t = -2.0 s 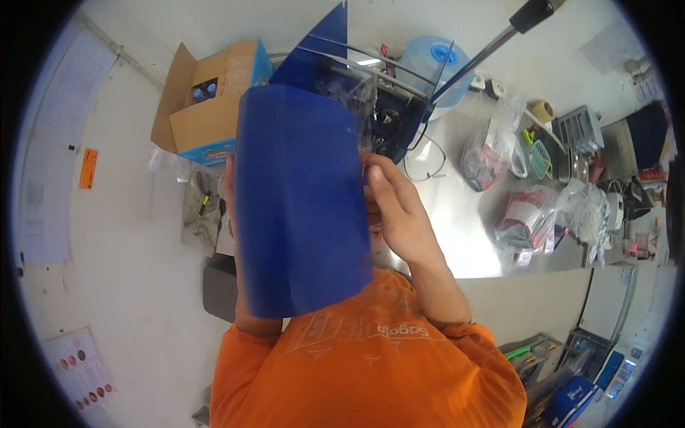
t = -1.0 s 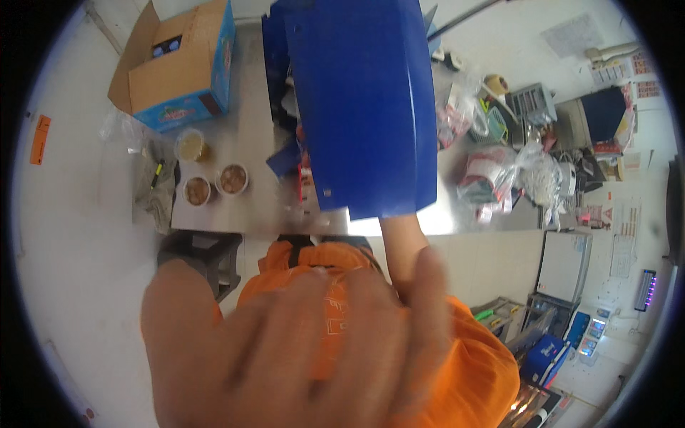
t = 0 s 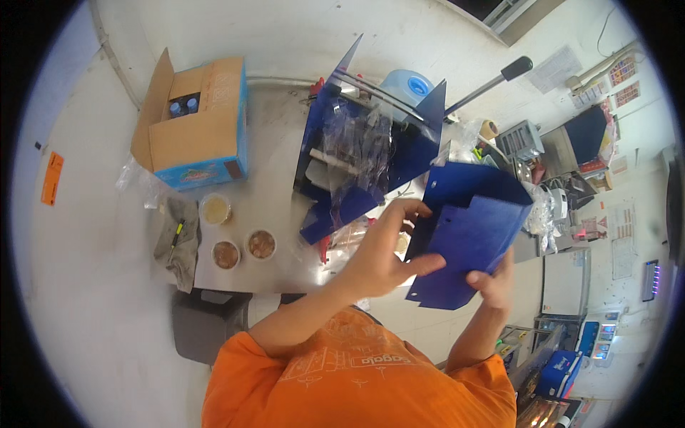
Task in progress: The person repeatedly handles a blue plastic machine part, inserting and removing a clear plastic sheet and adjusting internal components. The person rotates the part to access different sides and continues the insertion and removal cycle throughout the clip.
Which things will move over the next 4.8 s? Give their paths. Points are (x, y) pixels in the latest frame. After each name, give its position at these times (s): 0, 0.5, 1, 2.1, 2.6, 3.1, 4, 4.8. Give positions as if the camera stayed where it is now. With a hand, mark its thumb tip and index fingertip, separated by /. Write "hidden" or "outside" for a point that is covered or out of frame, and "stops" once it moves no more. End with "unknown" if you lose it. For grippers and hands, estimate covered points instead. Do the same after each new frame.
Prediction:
curved blue metal cover: (471, 235) (434, 41) (397, 57) (402, 58) (386, 84) (382, 96) (383, 100) (375, 111)
clear plastic film sheet: (356, 150) (351, 124) (366, 146) (382, 152) (386, 148) (391, 150) (386, 149) (379, 152)
left hand: (434, 248)/(413, 203) (377, 158)/(352, 113) (365, 136)/(356, 130) (377, 150)/(371, 144) (379, 164)/(373, 157) (384, 175)/(378, 161) (345, 109)/(348, 120) (341, 121)/(341, 128)
right hand: (468, 271)/(486, 221) (438, 34)/(446, 34) (403, 55)/(409, 40) (410, 59)/(407, 33) (397, 95)/(390, 59) (388, 95)/(385, 64) (379, 65)/(386, 69) (368, 89)/(381, 78)

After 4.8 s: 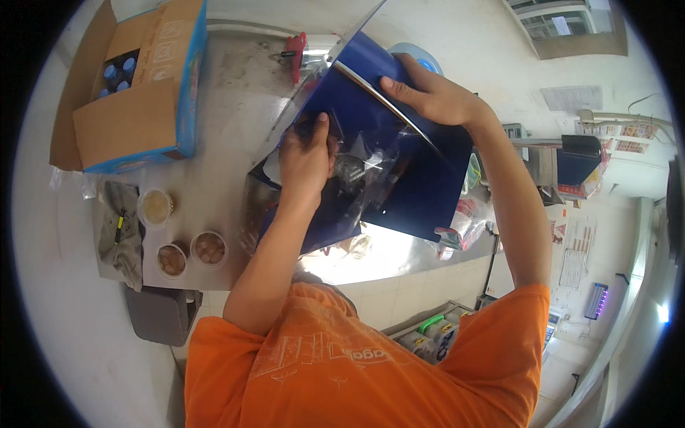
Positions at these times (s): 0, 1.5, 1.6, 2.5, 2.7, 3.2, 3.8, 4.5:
curved blue metal cover: (375, 107) (368, 114) (366, 118) (376, 125) (379, 126) (370, 120) (356, 115) (355, 126)
clear plastic film sheet: (369, 171) (395, 174) (412, 168) (414, 204) (423, 200) (428, 193) (410, 174) (436, 167)
blue panel with red label: (321, 227) (321, 227) (321, 227) (314, 220) (316, 215) (311, 216) (309, 227) (326, 223)
left hand: (326, 117)/(323, 123) (343, 157)/(314, 126) (383, 197)/(374, 160) (372, 208)/(372, 178) (381, 210)/(374, 187) (372, 194)/(365, 163) (319, 152)/(292, 117) (302, 151)/(291, 132)
right hand: (379, 85)/(394, 61) (387, 89)/(387, 73) (391, 84)/(395, 66) (396, 166)/(416, 126) (397, 150)/(411, 95) (386, 145)/(403, 99) (333, 206)/(340, 157) (359, 218)/(379, 196)

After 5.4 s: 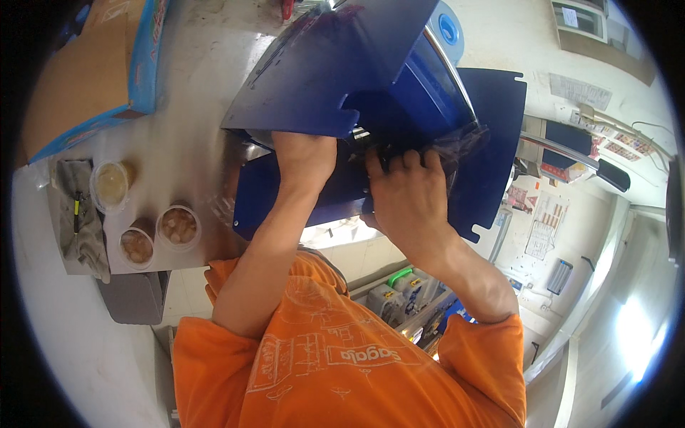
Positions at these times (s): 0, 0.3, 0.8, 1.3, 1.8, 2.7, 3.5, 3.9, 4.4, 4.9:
curved blue metal cover: (412, 96) (408, 91) (410, 86) (373, 71) (360, 72) (403, 118) (369, 61) (362, 59) (306, 29) (333, 10)
clear plastic film sheet: (460, 148) (455, 142) (460, 145) (454, 135) (444, 162) (444, 162) (444, 162) (444, 162) hidden hidden
blue panel with red label: (332, 193) (330, 190) (332, 185) (327, 188) (317, 193) (317, 198) (331, 181) (307, 187) (375, 212) hidden
left hand: (339, 101)/(324, 100) (331, 101)/(316, 98) (330, 97)/(321, 100) (324, 95)/(310, 97) (313, 110)/(290, 97) (336, 209)/(347, 180) (283, 183)/(316, 149) (277, 200)/(293, 143) (371, 142)/(381, 70) (315, 37)/outside
right hand: (377, 204)/(377, 152) (377, 200)/(377, 152) (377, 211)/(389, 154) (356, 207)/(378, 152) (430, 104)/(450, 75) (435, 103)/(446, 69) (411, 101)/(441, 66) (391, 103)/(428, 82) (369, 83)/(367, 59) (416, 194)/(424, 166)

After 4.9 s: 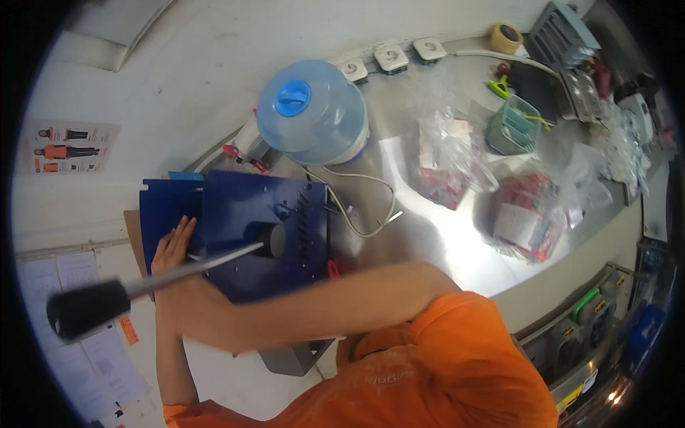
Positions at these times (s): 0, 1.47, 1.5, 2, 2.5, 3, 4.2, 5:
curved blue metal cover: (195, 233) (234, 263) (234, 262) (238, 259) (237, 259) (238, 256) (233, 253) (243, 245)
left hand: (193, 257)/(186, 222) (198, 275)/(197, 256) (198, 275)/(198, 257) (199, 273)/(200, 256) (202, 275)/(202, 257) (205, 276)/(206, 258) (200, 266)/(202, 239) (208, 264)/(213, 239)
right hand: (196, 323)/(191, 313) (210, 223)/(216, 226) (210, 224)/(216, 226) (220, 221)/(219, 225) (231, 225)/(235, 222) (228, 220)/(224, 225) (235, 224)/(248, 226) (223, 212)/(240, 217)

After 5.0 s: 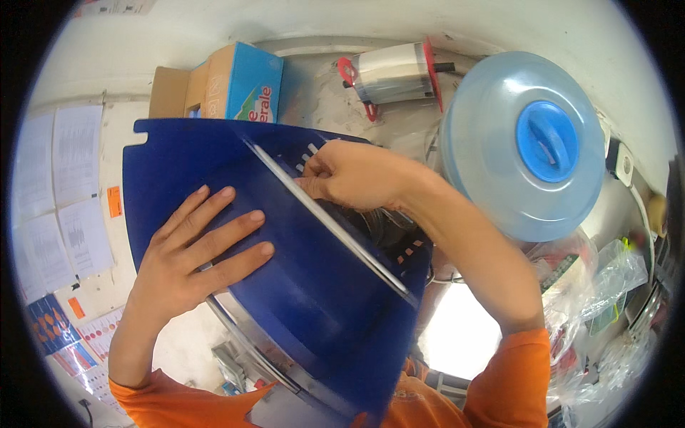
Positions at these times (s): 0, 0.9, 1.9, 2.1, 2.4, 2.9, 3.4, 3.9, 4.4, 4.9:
curved blue metal cover: (305, 273) (286, 270) (254, 228) (305, 250) (292, 277) (311, 268) (312, 260) (312, 255) (315, 268) (324, 259)
clear plastic film sheet: hidden hidden hidden (297, 271) (328, 270) (359, 249) (348, 236) (336, 210) (328, 237) (316, 232)
left hand: (237, 268)/(261, 249) (212, 279)/(236, 263) (228, 242)/(261, 202) (255, 250)/(299, 208) (253, 275)/(276, 234) (259, 258)/(299, 209) (250, 245)/(303, 191) (253, 242)/(312, 192) (246, 251)/(304, 192) (262, 257)/(321, 167)
right hand: (295, 191)/(316, 203) (293, 192)/(316, 191) outside (219, 339)/(213, 329) (271, 270)/(288, 267) (301, 270)/(368, 273) (309, 274)/(380, 277) (323, 268)/(387, 266) (306, 287)/(374, 291) (300, 266)/(373, 294)

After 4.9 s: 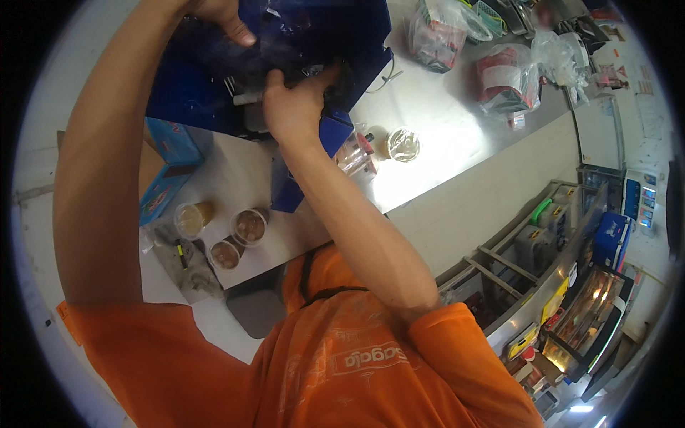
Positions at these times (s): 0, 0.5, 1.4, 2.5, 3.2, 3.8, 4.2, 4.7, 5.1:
curved blue metal cover: (289, 30) (272, 35) (277, 41) (293, 27) (291, 10) stops
clear plastic film sheet: (268, 59) (261, 61) (268, 73) (256, 67) (251, 39) (272, 23) (272, 23) (272, 23) (264, 25)
blue panel with red label: (305, 166) (305, 166) (305, 166) (305, 166) (305, 166) (301, 134) (286, 100) (310, 123) (355, 142)
left hand: (245, 45)/outside (286, 9)/outside (256, 44)/outside (228, 49)/outside (261, 137)/(235, 109) (267, 192)/(244, 146) (243, 157)/(190, 115) (311, 151)/(297, 123) (322, 143)/(305, 132)
right hand: (275, 74)/(342, 61) (243, 116)/(307, 88) (259, 127)/(275, 103) (329, 142)/(322, 132) (275, 90)/(278, 61) (329, 124)/(300, 92) (330, 96)/(299, 53) (327, 127)/(300, 81) (301, 66)/(286, 65)

